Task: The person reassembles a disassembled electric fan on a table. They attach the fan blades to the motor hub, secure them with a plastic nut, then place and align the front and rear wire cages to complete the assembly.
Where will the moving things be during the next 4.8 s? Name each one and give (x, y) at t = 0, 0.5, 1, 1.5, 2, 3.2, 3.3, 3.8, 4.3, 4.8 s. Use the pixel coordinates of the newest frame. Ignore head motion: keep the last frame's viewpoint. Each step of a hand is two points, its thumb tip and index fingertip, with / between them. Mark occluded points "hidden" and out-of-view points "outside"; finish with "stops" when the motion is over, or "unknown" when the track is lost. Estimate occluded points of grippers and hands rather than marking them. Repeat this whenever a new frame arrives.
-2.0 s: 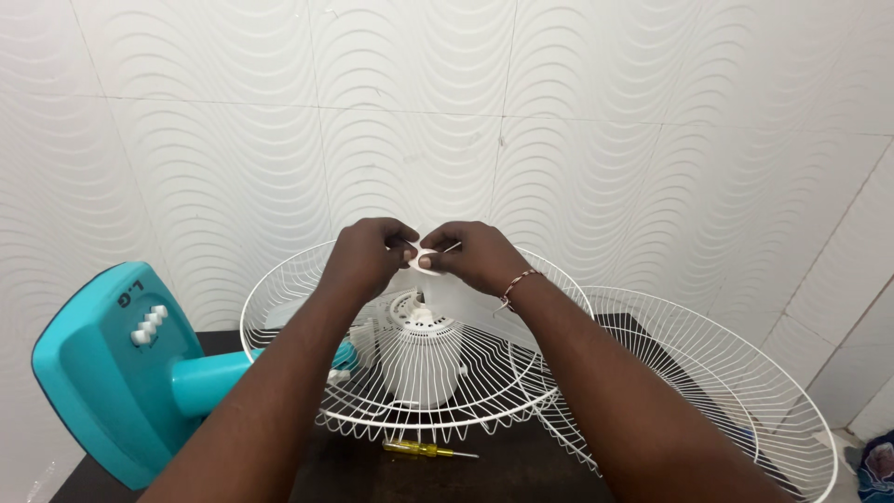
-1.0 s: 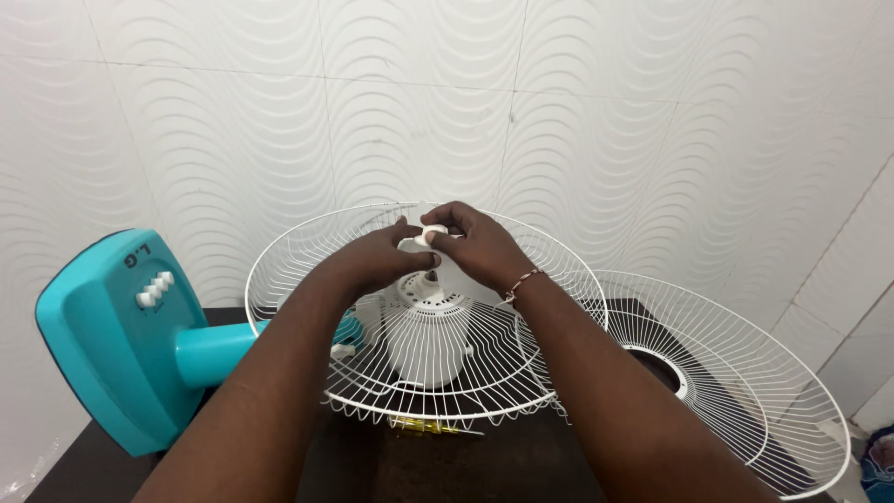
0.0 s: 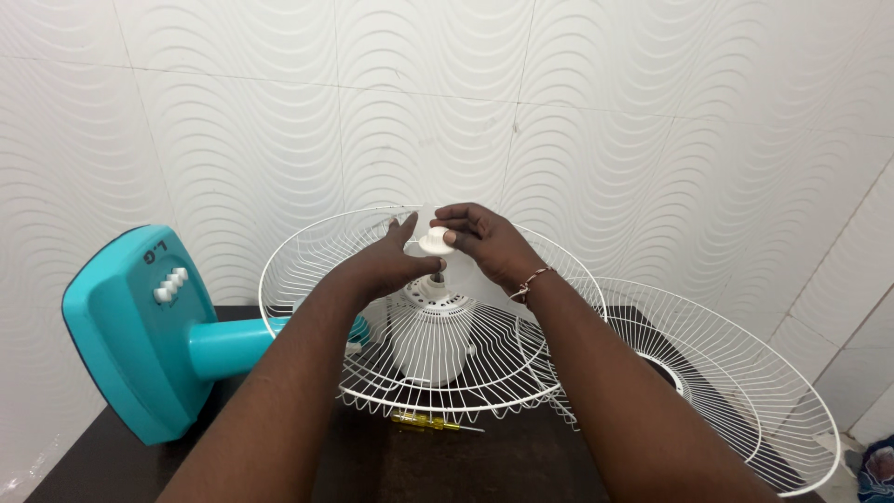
left hand: (440, 270)/(413, 216) (441, 267)/(426, 240) (438, 268)/(425, 234) (436, 271)/(414, 244) (437, 269)/(413, 238) (438, 268)/(419, 238) (436, 269)/(417, 241) (437, 271)/(427, 230) (439, 267)/(420, 227) (437, 269)/(421, 236)
right hand: (445, 238)/(438, 216) (434, 251)/(433, 235) (446, 252)/(432, 233) (440, 247)/(437, 226) (443, 249)/(442, 224) (452, 252)/(438, 230) (451, 249)/(434, 231) (438, 248)/(432, 230) (449, 248)/(443, 219) (444, 247)/(444, 218)

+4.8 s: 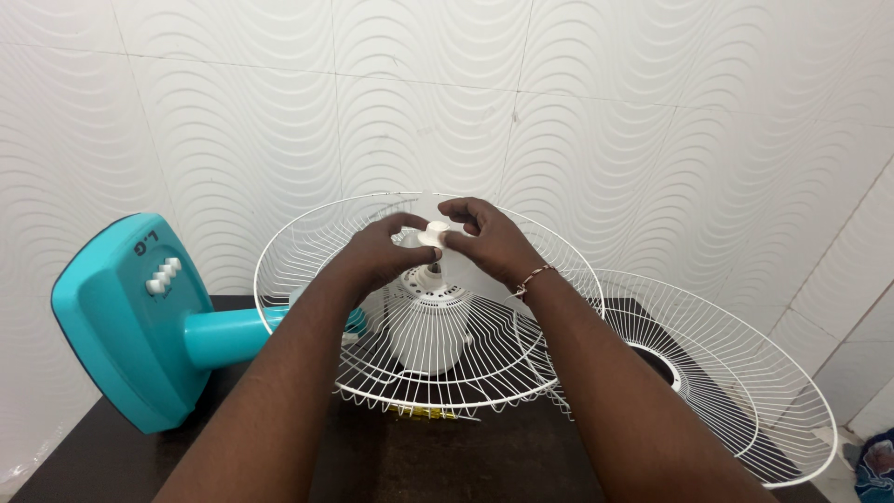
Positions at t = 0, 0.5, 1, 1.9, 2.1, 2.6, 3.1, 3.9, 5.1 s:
right hand: (443, 238)/(443, 209) (450, 238)/(442, 207) (442, 239)/(441, 207) (451, 238)/(445, 209) (455, 241)/(444, 207) (440, 239)/(448, 208) (452, 242)/(442, 205) (434, 243)/(458, 225) (430, 237)/(447, 230)

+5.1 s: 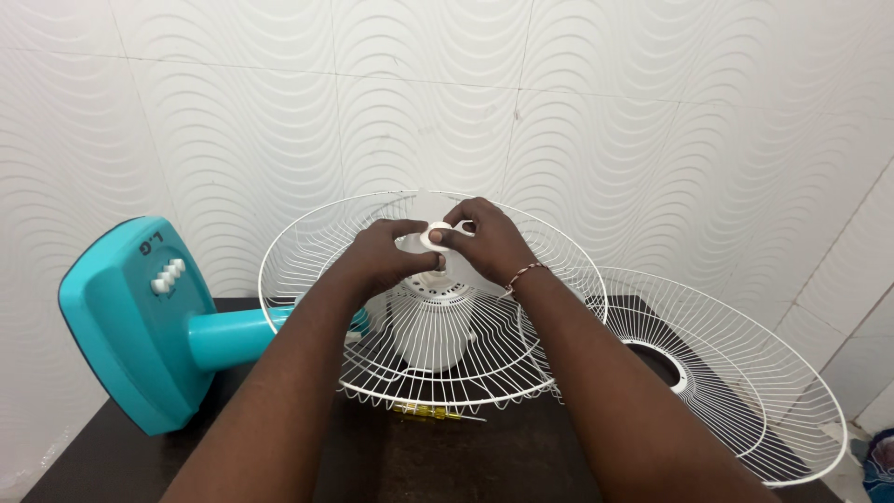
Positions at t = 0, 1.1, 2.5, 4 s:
left hand: (439, 269)/(423, 232) (417, 270)/(406, 225) (421, 269)/(415, 224) (421, 298)/(427, 221)
right hand: (432, 238)/(448, 231) (417, 226)/(444, 237) (421, 225)/(456, 241) (429, 221)/(462, 237)

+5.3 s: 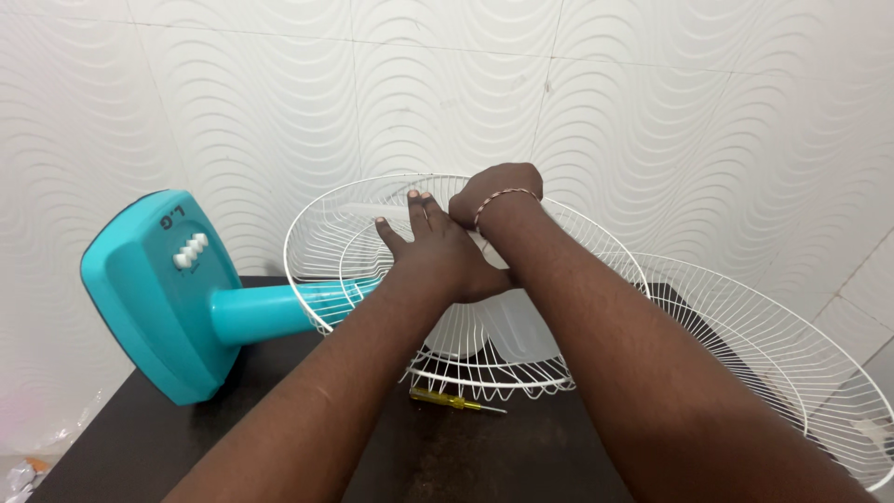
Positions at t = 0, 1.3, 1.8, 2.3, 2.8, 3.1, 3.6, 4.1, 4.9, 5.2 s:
translucent fan blades: (481, 249) (455, 240) (457, 238) (459, 242) (454, 242) (449, 247) (450, 246) (447, 251) (438, 248) (457, 253)
left hand: (531, 285)/(455, 209) (438, 280)/(438, 212) (445, 271)/(422, 194) (412, 266)/(420, 193) (419, 269)/(420, 197) (402, 274)/(417, 205) (402, 270)/(423, 205) (387, 263)/(434, 212) (381, 250)/(388, 241) (443, 288)/(427, 211)
right hand: (470, 210)/(485, 224) (448, 203)/(489, 220) (444, 204)/(493, 224) (464, 189)/(490, 224) (442, 228)/(448, 207) (445, 206)/(474, 187) (452, 209)/(465, 215) (437, 207)/(448, 202) (429, 212)/(485, 226) (456, 209)/(476, 224)

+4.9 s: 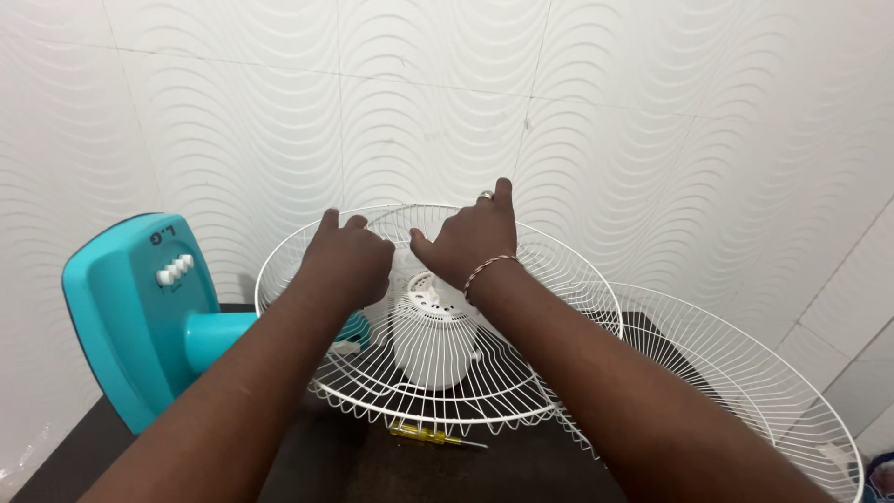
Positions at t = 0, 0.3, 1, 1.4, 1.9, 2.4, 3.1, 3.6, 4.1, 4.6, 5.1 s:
translucent fan blades: (426, 271) (445, 277) (453, 277) (446, 271) (448, 267) (459, 271) (454, 270) stops
left hand: (371, 272)/(377, 263) (430, 310)/(416, 235) (486, 322)/(422, 217) (453, 321)/(416, 224) (443, 310)/(428, 230) (501, 320)/(433, 244) (501, 312)/(436, 242) (483, 327)/(434, 229) (467, 331)/(422, 247) (447, 335)/(425, 246) (445, 330)/(422, 239)
right hand: (419, 236)/(472, 251) (445, 234)/(464, 249) (440, 224)/(466, 239) (440, 228)/(476, 244) (439, 226)/(473, 241) (438, 226)/(474, 248) (436, 228)/(469, 246) (438, 229)/(469, 244) (438, 230)/(475, 245) (438, 240)/(481, 249) (433, 241)/(480, 258)

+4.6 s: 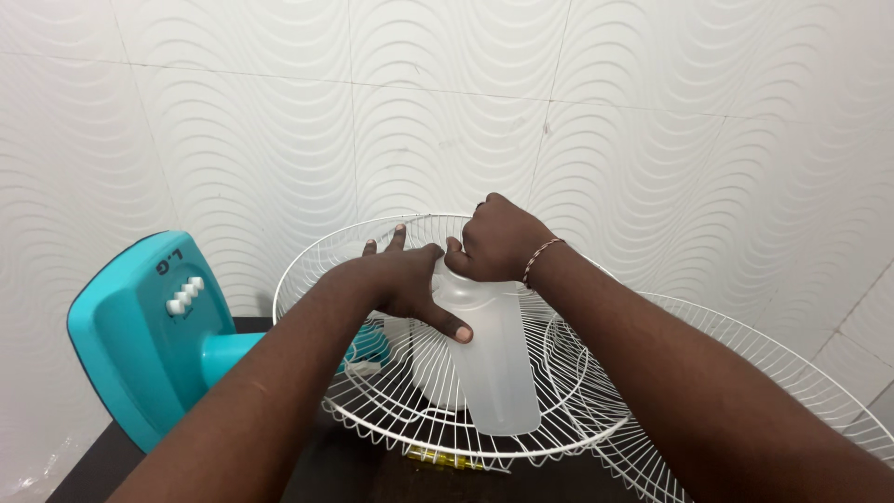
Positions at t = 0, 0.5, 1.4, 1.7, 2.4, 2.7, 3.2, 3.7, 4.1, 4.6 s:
translucent fan blades: (468, 291) (465, 286) (455, 274) stops
left hand: (463, 348)/(437, 254) (460, 343)/(435, 247) (253, 307)/(255, 299) (313, 353)/(301, 321) (331, 353)/(321, 313) (333, 352)/(321, 315) (337, 355)/(323, 312) (341, 355)/(324, 309) (349, 354)/(327, 310) (358, 359)/(325, 311)
right hand: (451, 249)/(496, 256) (446, 250)/(495, 266) (423, 489)/(441, 489) (367, 458)/(387, 458) (366, 345)/(381, 330) (382, 354)/(391, 340) (393, 350)/(396, 338) (401, 370)/(400, 369) (404, 400)/(410, 366) (394, 384)/(397, 379)

